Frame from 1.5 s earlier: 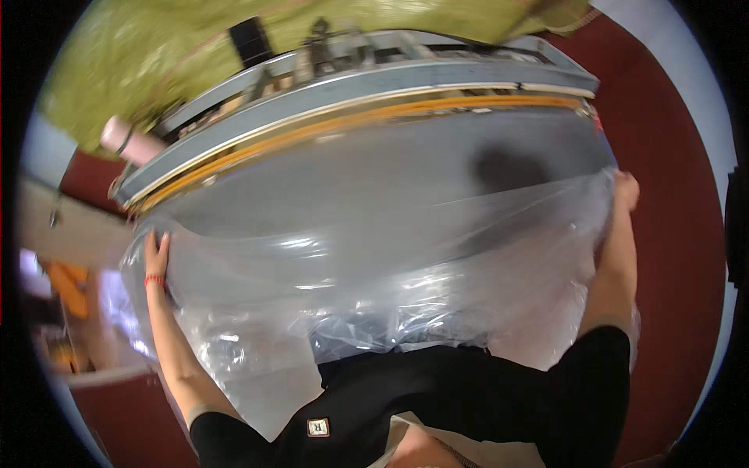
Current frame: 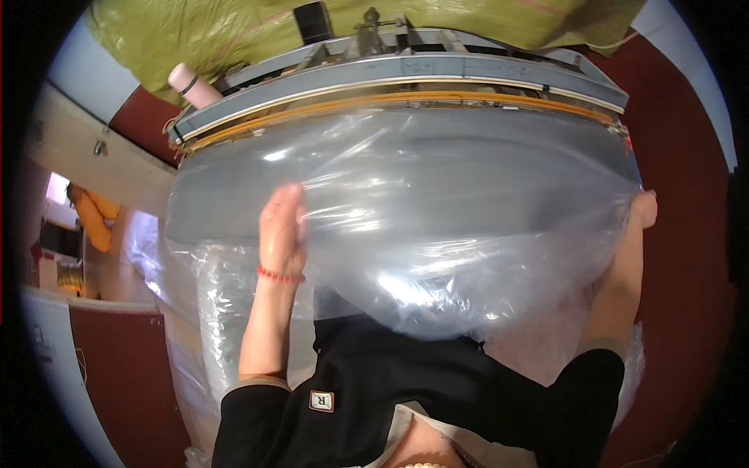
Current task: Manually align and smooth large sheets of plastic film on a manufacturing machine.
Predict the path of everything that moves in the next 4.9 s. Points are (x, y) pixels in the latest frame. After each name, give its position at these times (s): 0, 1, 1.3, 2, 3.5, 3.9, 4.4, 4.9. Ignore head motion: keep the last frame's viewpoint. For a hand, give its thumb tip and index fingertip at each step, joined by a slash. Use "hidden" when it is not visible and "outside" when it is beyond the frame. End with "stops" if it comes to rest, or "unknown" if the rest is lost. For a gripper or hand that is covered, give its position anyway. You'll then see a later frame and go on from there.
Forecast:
large clear plastic film sheet: (445, 234) (441, 243) (443, 223) (421, 199) (341, 260) (363, 220) (377, 212) (485, 243)
left hand: (299, 199)/(303, 203) (327, 156)/(321, 152) (268, 135)/(275, 137) (226, 137)/(230, 139) (296, 160)/(282, 158) (242, 218)/(238, 215) (221, 170)/(214, 164) (518, 219)/(526, 211)
right hand: (645, 190)/(646, 195) (672, 206)/(671, 208) (664, 162)/(657, 163) (594, 114)/(595, 117) (311, 161)/(302, 156) (592, 121)/(586, 117) (643, 187)/(647, 190) (638, 177)/(641, 183)

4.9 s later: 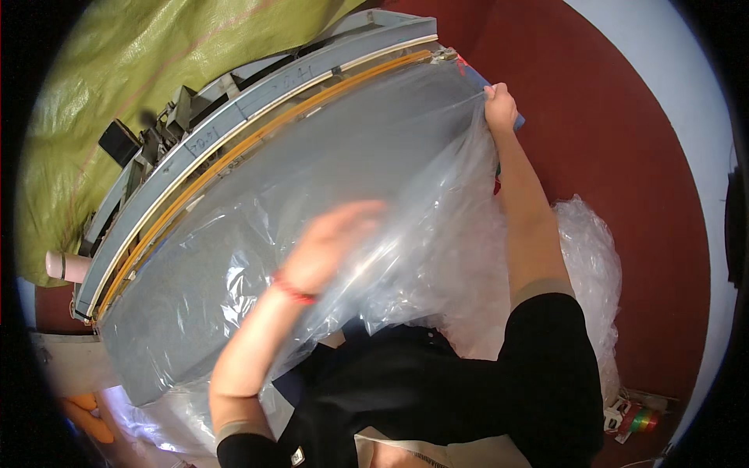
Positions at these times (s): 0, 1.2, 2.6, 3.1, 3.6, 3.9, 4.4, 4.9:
large clear plastic film sheet: (374, 240) (234, 343) (283, 287) (277, 268) (277, 255) (270, 257) (240, 291) (274, 291)
left hand: (366, 225)/(373, 208) (94, 417)/(92, 410) (148, 287)/(141, 283) (103, 305)/(109, 307) (108, 305)/(112, 307) (104, 304)/(107, 302) (104, 347)/(102, 348) (169, 386)/(158, 376)
right hand: (488, 87)/(495, 90) (492, 84)/(499, 87) (561, 110)/(556, 109) (480, 56)/(480, 55) (423, 53)/(428, 57) (441, 49)/(441, 50) (187, 176)/(182, 155) (354, 129)/(358, 131)

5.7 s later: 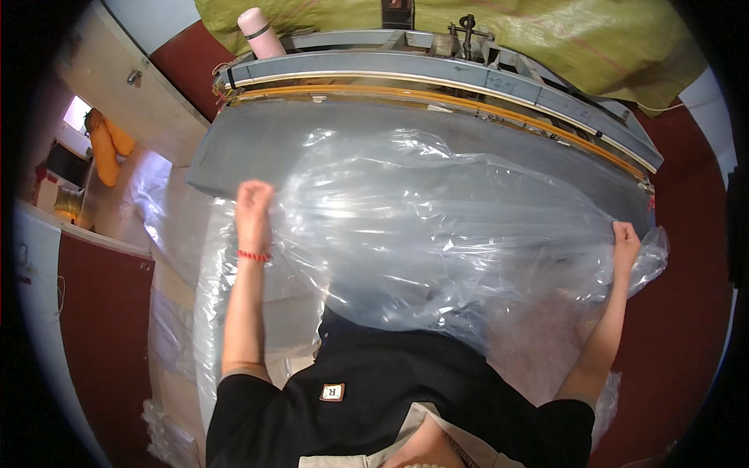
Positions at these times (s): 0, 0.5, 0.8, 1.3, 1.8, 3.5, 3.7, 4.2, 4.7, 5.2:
large clear plastic film sheet: (439, 240) (438, 236) (437, 234) (432, 240) (446, 230) (453, 234) (430, 250) (436, 250) (371, 197) (412, 213)
left hand: (276, 189)/(273, 190) (311, 148)/(313, 148) (309, 145)/(311, 146) (309, 135)/(306, 137) (310, 118)/(308, 121) (345, 122)/(337, 108) (366, 160)/(355, 128) (341, 270)/(347, 262) (161, 146)/(155, 147) (234, 129)/(222, 128)
right hand: (620, 222)/(619, 228) (616, 220)/(617, 227) (617, 220)/(617, 227) (617, 220)/(617, 227) (628, 213)/(624, 217) (628, 274)/(629, 276) (577, 192)/(582, 182) (512, 102)/(503, 98) (645, 210)/(645, 208) (654, 244)/(655, 252)

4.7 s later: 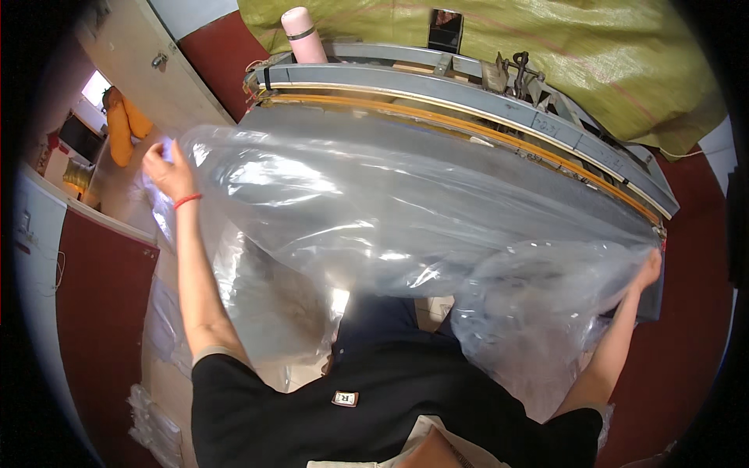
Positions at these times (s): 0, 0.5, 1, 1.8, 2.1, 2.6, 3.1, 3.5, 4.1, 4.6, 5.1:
large clear plastic film sheet: (410, 228) (441, 243) (504, 286) (537, 299) (488, 279) (438, 264) (446, 255) (431, 244) (458, 252) (481, 271) (497, 247)
left hand: (181, 144)/(174, 145) (257, 133)/(244, 130) (562, 268)/(564, 235) (533, 345)/(538, 336) (438, 292)/(458, 284) (344, 292)/(344, 258) (237, 170)/(236, 169) (318, 172)/(333, 154) (360, 196)/(361, 166) (359, 154)/(353, 146) (307, 109)/(310, 117)
right hand: (653, 249)/(652, 247) (658, 281)/(658, 288) (654, 270)/(651, 279) (652, 267)/(651, 272) (654, 268)/(654, 270) (655, 267)/(654, 272) (654, 269)/(653, 274) (655, 269)/(654, 273) (658, 270)/(656, 272) (683, 297)/(681, 291) (664, 237)/(663, 240)

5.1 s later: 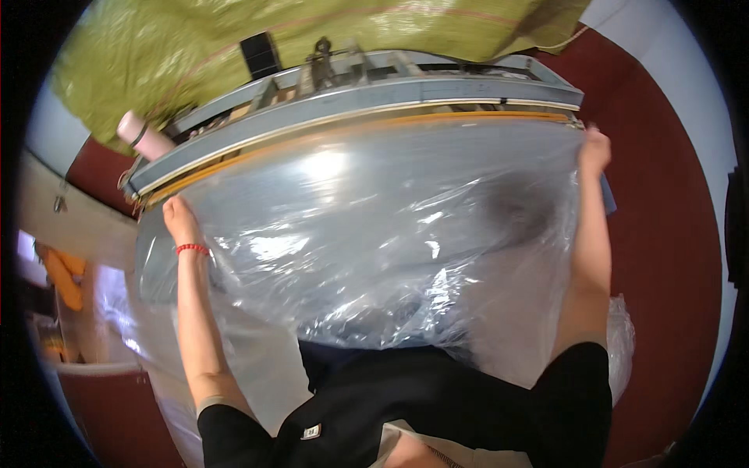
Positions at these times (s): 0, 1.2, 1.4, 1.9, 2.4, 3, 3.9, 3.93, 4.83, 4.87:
large clear plastic film sheet: (392, 240) (339, 244) (298, 275) (377, 276) (402, 266) (347, 275) (366, 261) (369, 257) (384, 218) (385, 219)
left hand: (178, 198)/(184, 204) (150, 224)/(147, 223) (145, 246)/(144, 247) (264, 264)/(255, 237) (343, 372)/(323, 333) (206, 252)/(203, 256) (216, 210)/(213, 213) (214, 206)/(212, 210) (179, 191)/(183, 189) (179, 190)/(184, 189)
right hand: (587, 130)/(587, 133) (402, 107)/(407, 93) (366, 154)/(370, 152) (571, 167)/(574, 171) (572, 164)/(576, 168) (570, 164)/(574, 169) (581, 162)/(581, 166) (583, 160)/(581, 164) (548, 116)/(550, 118) (549, 116)/(551, 119)

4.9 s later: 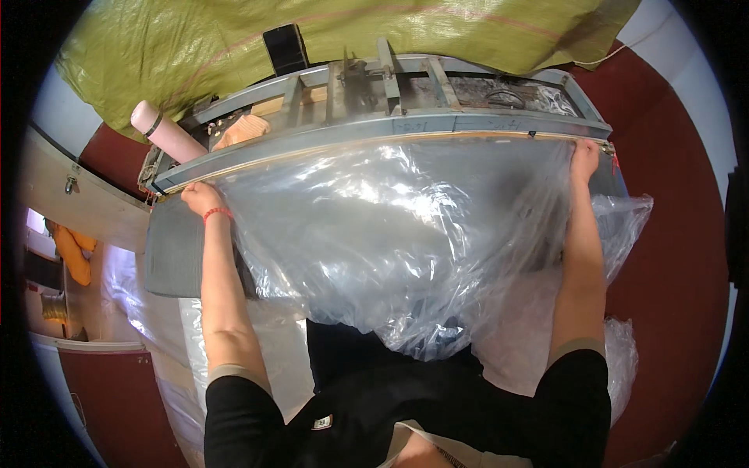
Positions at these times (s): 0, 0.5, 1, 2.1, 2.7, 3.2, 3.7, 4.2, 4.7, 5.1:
large clear plastic film sheet: (410, 240) (439, 249) (518, 297) (476, 384) stops
large clear plastic film sheet: hidden (269, 370) (269, 370) (232, 360) (205, 401) (197, 450) outside (211, 432) (211, 331) (282, 319)
left hand: (194, 184)/(198, 182) (180, 277)/(178, 275) (456, 322)/(461, 306) (203, 344)/(203, 342) (353, 371)/(355, 369) (319, 348)/(313, 335) (173, 336)/(183, 335) (147, 313)/(147, 305) (167, 260)/(155, 252) (215, 205)/(205, 193)
right hand: (579, 139)/(581, 141) (621, 285)/(620, 287) (614, 409)/(616, 410) (673, 249)/(682, 242) (315, 346)/(295, 319) (344, 343)/(351, 339) (500, 295)/(499, 290) (643, 228)/(642, 219) (574, 217)/(572, 216) (606, 224)/(612, 225)

